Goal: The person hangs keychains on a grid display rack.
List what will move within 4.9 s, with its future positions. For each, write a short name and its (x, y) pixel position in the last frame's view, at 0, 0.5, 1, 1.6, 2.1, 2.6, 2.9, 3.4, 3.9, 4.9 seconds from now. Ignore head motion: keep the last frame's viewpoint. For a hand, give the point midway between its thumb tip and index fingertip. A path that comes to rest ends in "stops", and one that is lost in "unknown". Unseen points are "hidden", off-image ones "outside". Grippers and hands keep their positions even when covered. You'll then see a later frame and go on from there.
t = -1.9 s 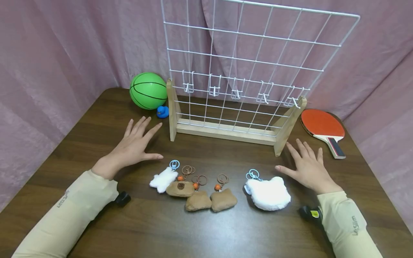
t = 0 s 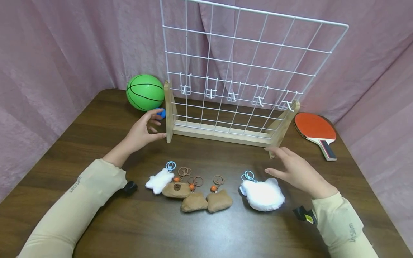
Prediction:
large white plush keychain: (263, 194) (263, 194) (263, 194) (263, 194) (262, 196) (262, 196) (263, 195) (265, 195) (266, 175) (272, 150)
right hand: (264, 160) (253, 167) (248, 172) (248, 174) (248, 174) (251, 174) (258, 174) (267, 172) (274, 163) (285, 130)

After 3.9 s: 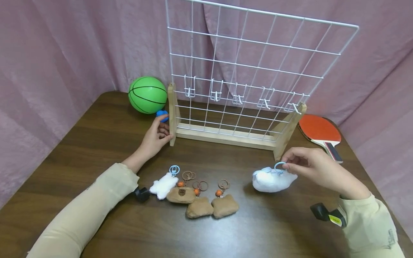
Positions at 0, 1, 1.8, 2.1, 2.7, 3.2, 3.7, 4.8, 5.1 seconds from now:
large white plush keychain: (273, 179) (279, 154) (291, 134) (288, 134) (284, 135) stops
right hand: (282, 167) (292, 133) (301, 114) (298, 114) (298, 114) (302, 110) (296, 123) (249, 163) (239, 171)

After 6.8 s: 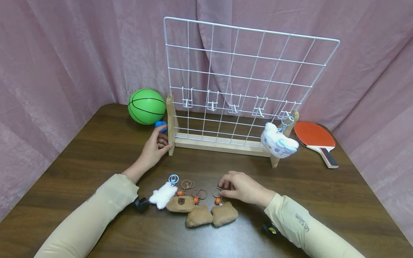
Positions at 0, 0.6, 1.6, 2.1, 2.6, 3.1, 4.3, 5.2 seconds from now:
brown plush keychain: (225, 214) (225, 214) (225, 214) (224, 214) (226, 211) (228, 186) (247, 152) (253, 135)
right hand: (218, 190) (217, 191) (218, 193) (223, 188) (227, 186) (235, 174) (256, 134) (264, 117)

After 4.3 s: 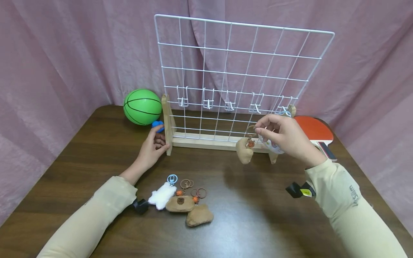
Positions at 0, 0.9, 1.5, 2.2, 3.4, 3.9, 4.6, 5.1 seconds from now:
brown plush keychain: (245, 150) (250, 133) stops
right hand: (253, 131) (260, 113) (258, 115) (261, 112) (247, 145) (231, 161) (213, 181) (204, 187)

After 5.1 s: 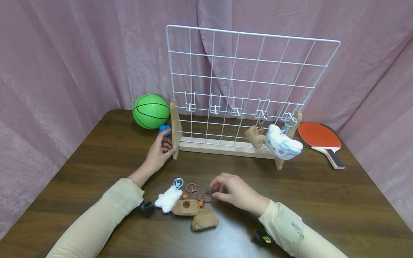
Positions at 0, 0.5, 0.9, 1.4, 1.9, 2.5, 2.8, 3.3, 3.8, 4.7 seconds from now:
brown plush keychain: (205, 220) (205, 220) (205, 220) (204, 220) (205, 220) (204, 220) (209, 215) (218, 194) (224, 173) (231, 147)
right hand: (210, 191) (205, 195) (205, 197) (206, 197) (208, 196) (208, 193) (212, 188) (220, 174) (230, 155) (237, 123)

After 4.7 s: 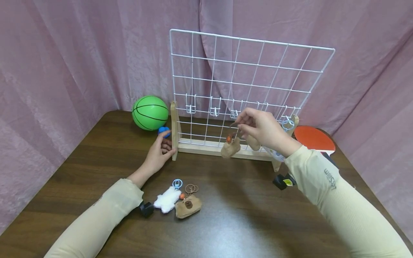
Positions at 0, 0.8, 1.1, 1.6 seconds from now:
brown plush keychain: (230, 148) (236, 138) stops
right hand: (236, 125) (238, 117) (238, 117) (240, 113)

